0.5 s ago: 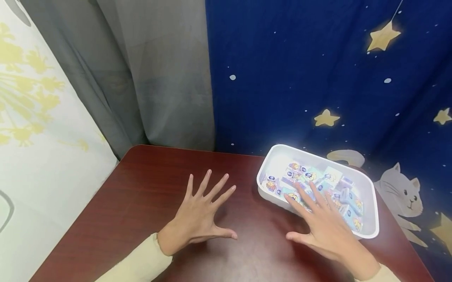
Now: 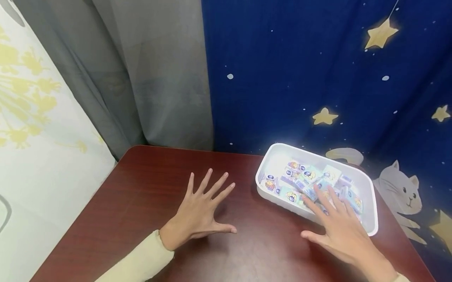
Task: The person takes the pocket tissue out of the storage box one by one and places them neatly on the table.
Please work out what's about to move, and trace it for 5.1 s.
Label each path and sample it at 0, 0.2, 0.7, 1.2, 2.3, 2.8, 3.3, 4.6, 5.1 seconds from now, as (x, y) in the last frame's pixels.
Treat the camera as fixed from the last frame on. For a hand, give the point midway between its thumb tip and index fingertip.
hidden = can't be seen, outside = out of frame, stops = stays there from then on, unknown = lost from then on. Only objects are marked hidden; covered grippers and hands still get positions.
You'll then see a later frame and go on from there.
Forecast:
white plastic storage box: (317, 189) (317, 189) (317, 189) (317, 189) (316, 189) (303, 193) (286, 200) (256, 223) (256, 223)
purple tissue pack with yellow cartoon: (345, 181) (345, 181) (345, 181) (345, 181) (347, 179) (333, 180) (316, 184) (290, 201) (291, 200)
purple tissue pack with orange cartoon: (336, 200) (336, 200) (336, 200) (336, 200) (336, 199) (324, 201) (310, 208) (284, 227) (284, 228)
purple tissue pack with orange-haired cartoon: (296, 166) (296, 166) (296, 166) (296, 166) (298, 166) (285, 169) (268, 176) (239, 194) (239, 194)
left hand: (230, 208) (232, 202) (243, 177) (248, 171) (257, 176) (248, 180) (227, 193) (199, 203) (199, 204)
right hand: (298, 214) (307, 214) (335, 200) (369, 192) unknown

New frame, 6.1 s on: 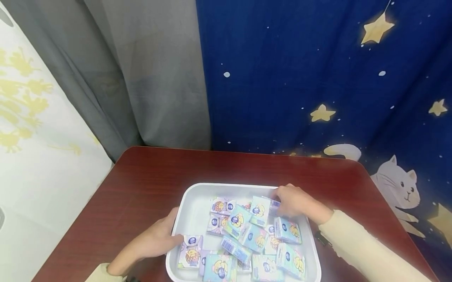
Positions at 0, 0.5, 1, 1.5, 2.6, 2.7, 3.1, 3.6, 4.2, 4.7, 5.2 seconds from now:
purple tissue pack with yellow cartoon: (275, 207) (276, 206) (280, 203) (289, 195) (302, 175) (299, 175) (297, 177) stops
right hand: (268, 210) (269, 208) (277, 198) (287, 189) (304, 167) (301, 168) (300, 172) (299, 173) (302, 172) (284, 185) (266, 215)

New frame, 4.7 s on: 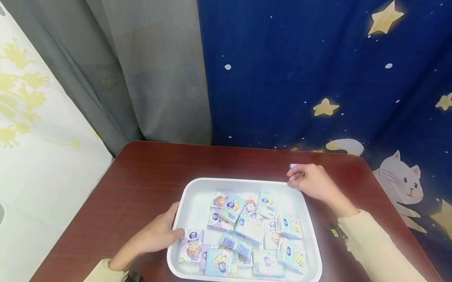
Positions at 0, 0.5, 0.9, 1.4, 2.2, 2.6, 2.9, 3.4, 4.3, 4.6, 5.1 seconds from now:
purple tissue pack with orange cartoon: (272, 234) (272, 234) (272, 234) (272, 235) (273, 237) (272, 237) (272, 229) (277, 215) (292, 191) (303, 179) (319, 171)
right hand: (285, 180) (268, 211) (263, 226) (264, 229) (264, 228) (265, 231) (262, 227) (267, 211) (289, 185) (303, 174) (321, 168)

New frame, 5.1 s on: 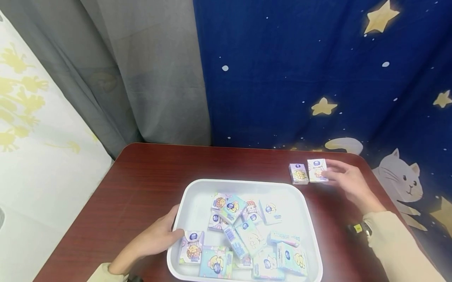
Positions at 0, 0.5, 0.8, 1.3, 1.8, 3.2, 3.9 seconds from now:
right hand: (320, 167) (321, 170) (320, 171) (319, 173) (318, 175) (273, 190) (248, 208)

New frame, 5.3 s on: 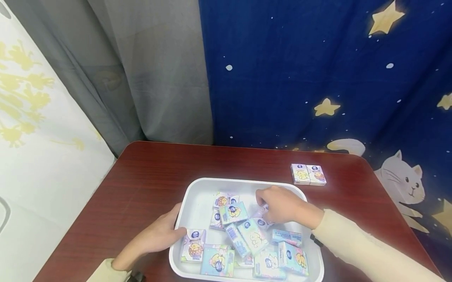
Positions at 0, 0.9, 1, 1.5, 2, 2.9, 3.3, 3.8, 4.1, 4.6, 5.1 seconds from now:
purple tissue pack with red and white cartoon: (262, 217) (282, 214) (284, 213) (291, 200) (305, 183) (334, 174) (335, 176) stops
right hand: (260, 213) (274, 213) (275, 212) (285, 195) (304, 178) (338, 169) (340, 173) stops

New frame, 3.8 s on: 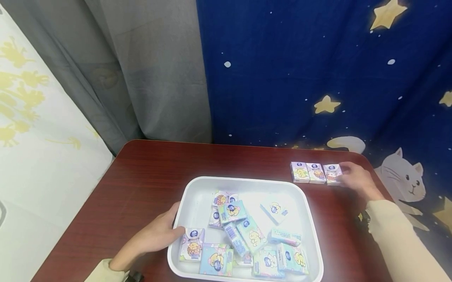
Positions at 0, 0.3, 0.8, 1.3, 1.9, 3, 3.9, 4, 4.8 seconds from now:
purple tissue pack with orange-haired cartoon: (225, 199) (225, 199) (225, 199) (225, 199) (225, 199) (225, 199) (225, 200) (225, 199) (232, 205)
right hand: (338, 171) (338, 172) (338, 174) (338, 172) (321, 167) (241, 194) (227, 202) (228, 202) (237, 206)

